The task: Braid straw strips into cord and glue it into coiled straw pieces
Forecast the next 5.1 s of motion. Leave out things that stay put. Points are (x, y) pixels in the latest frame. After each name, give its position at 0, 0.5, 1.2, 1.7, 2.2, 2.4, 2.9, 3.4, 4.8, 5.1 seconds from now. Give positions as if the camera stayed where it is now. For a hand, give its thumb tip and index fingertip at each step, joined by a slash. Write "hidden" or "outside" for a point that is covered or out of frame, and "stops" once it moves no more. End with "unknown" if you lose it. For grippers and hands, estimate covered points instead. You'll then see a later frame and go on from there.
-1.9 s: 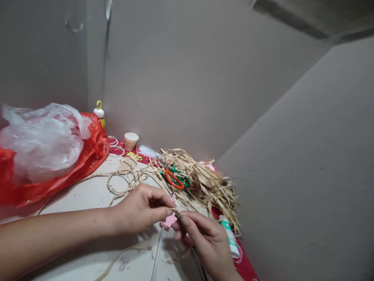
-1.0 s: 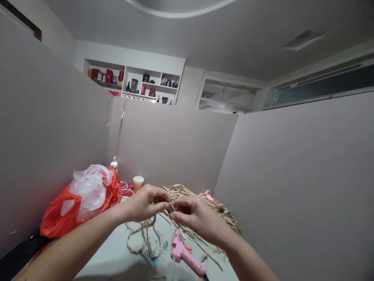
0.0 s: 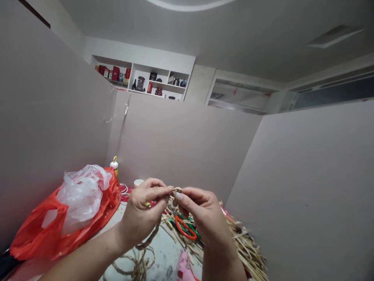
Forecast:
braided straw cord with coiled end: (176, 190) (178, 189) (176, 190) (174, 192) (171, 192) (172, 195) (169, 194) (169, 195) (167, 204) (167, 204)
left hand: (169, 198)/(176, 192) (171, 205)/(182, 192) (175, 198)/(179, 189) (173, 195)/(175, 192) (167, 195)/(169, 193) (168, 198)/(168, 196) (165, 195)/(164, 193) (165, 196)/(165, 194) (168, 205)/(170, 204) (166, 206)/(168, 204)
right hand: (174, 195)/(173, 202) (176, 191)/(174, 197) (175, 189)/(172, 190) (177, 187)/(172, 192) (201, 181)/(193, 193) (198, 186)/(195, 189) (213, 184)/(214, 192) (209, 182)/(209, 202) (169, 207)/(169, 217) (172, 205)/(173, 217)

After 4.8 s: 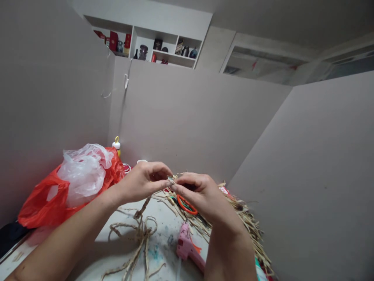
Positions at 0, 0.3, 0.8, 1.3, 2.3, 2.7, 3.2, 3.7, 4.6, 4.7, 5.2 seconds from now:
braided straw cord with coiled end: (171, 182) (171, 182) (178, 170) (180, 170) (183, 172) (184, 176) (187, 176) (187, 175) (187, 167) (185, 165) (181, 166)
left hand: (172, 183)/(173, 182) (170, 184)/(172, 182) (176, 177)/(178, 176) (169, 175)/(176, 172) (180, 182)/(184, 176) (179, 182)/(185, 173) (180, 183)/(188, 173) (180, 184)/(184, 172) (185, 186)/(186, 174) (184, 182)/(185, 176) (176, 174)/(175, 173)
right hand: (172, 185)/(172, 195) (176, 183)/(176, 195) (181, 172)/(180, 177) (182, 176)/(183, 182) (185, 176)/(183, 179) (186, 182)/(186, 187) (189, 180)/(189, 185) (192, 180)/(190, 184) (188, 167)/(185, 171) (185, 167)/(182, 171) (189, 171)/(185, 166)

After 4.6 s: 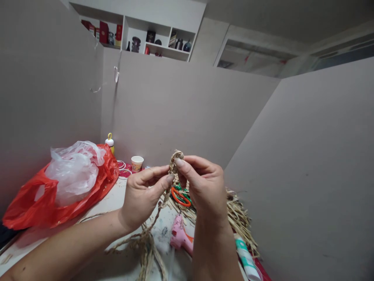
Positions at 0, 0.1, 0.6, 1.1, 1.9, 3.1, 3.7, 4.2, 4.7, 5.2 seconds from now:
braided straw cord with coiled end: (176, 160) (174, 159) (171, 160) (165, 172) (166, 172) (162, 177) (170, 173) (168, 176) (171, 169) (170, 170)
left hand: (174, 180)/(175, 168) (173, 175)/(174, 169) (166, 168)/(165, 167) (161, 178)/(164, 181) (163, 175)/(167, 175) (160, 179)/(163, 182) (167, 182)/(164, 179) (171, 177)/(166, 176) (165, 166)/(163, 168) (163, 170)/(166, 168)
right hand: (177, 160)/(174, 164) (174, 160)/(172, 164) (178, 164)/(175, 160) (165, 178)/(161, 183) (164, 175)/(156, 178) (161, 182)/(155, 183) (171, 177)/(169, 178) (166, 181)/(163, 158) (175, 170)/(173, 164) (178, 165)/(178, 165)

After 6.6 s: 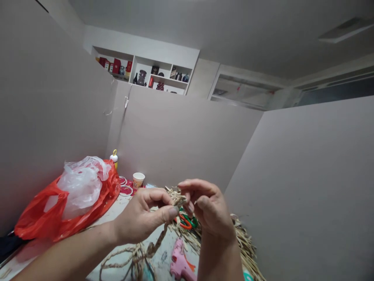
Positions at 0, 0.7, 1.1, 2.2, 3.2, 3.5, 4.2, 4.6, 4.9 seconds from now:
braided straw cord with coiled end: (179, 201) (171, 191) (173, 195) (180, 203) (174, 199) (169, 193) (185, 206) (177, 192) (184, 194)
left hand: (178, 209)/(172, 219) (170, 199)/(172, 189) (173, 196)/(172, 212) (178, 207)/(177, 219) (179, 206)/(177, 218) (177, 203)/(172, 219) (185, 216)/(181, 226) (178, 199)/(176, 209) (180, 209)/(181, 208)
right hand: (198, 201)/(180, 187) (176, 190)/(175, 199) (177, 193)/(173, 200) (183, 209)/(178, 199) (175, 192)/(174, 200) (173, 187)/(172, 198) (184, 210)/(179, 207) (187, 210)/(173, 189) (184, 198)/(178, 195)

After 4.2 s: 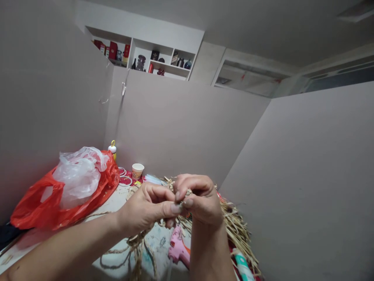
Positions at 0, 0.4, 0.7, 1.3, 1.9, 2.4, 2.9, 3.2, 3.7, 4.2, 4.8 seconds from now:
braided straw cord with coiled end: (185, 197) (176, 182) (185, 185) (184, 185) (184, 176) (173, 174) (173, 174) (170, 175) (165, 176) (174, 170) (153, 166)
left hand: (185, 207)/(180, 217) (178, 190)/(176, 200) (180, 200)/(181, 199) (179, 198)/(176, 193) (169, 174)/(171, 185) (169, 180)/(170, 181) (165, 176)/(166, 179) (166, 180)/(168, 188) (162, 175)/(161, 183) (143, 152)/(143, 163) (153, 166)/(154, 166)
right hand: (184, 201)/(178, 198) (188, 200)/(172, 179) (184, 188)/(178, 186) (191, 176)/(191, 184) (189, 166)/(191, 175) (171, 171)/(176, 182) (171, 171)/(177, 182) (169, 170)/(176, 184) (163, 178)/(163, 185) (169, 173)/(171, 180) (158, 157)/(157, 166)

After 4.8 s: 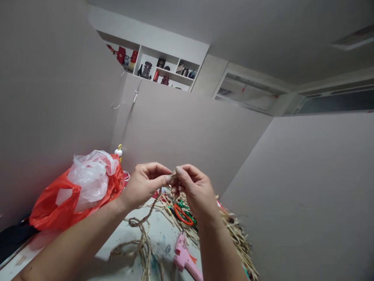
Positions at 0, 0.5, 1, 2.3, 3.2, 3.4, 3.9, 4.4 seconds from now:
braided straw cord with coiled end: (174, 176) (172, 190) (176, 203) (184, 189) (188, 186) (190, 185) (184, 187) (180, 187)
left hand: (174, 177)/(174, 176) (168, 191)/(171, 193) (171, 204)/(177, 206) (181, 194)/(187, 197) (182, 193)/(190, 190) (187, 196)/(192, 188) (178, 192)/(185, 190) (174, 192)/(179, 190)
right hand: (179, 168)/(176, 177) (172, 193)/(169, 192) (178, 206)/(182, 219) (185, 190)/(182, 200) (188, 185)/(181, 184) (190, 185)/(184, 184) (188, 189)/(185, 182) (212, 187)/(213, 206)

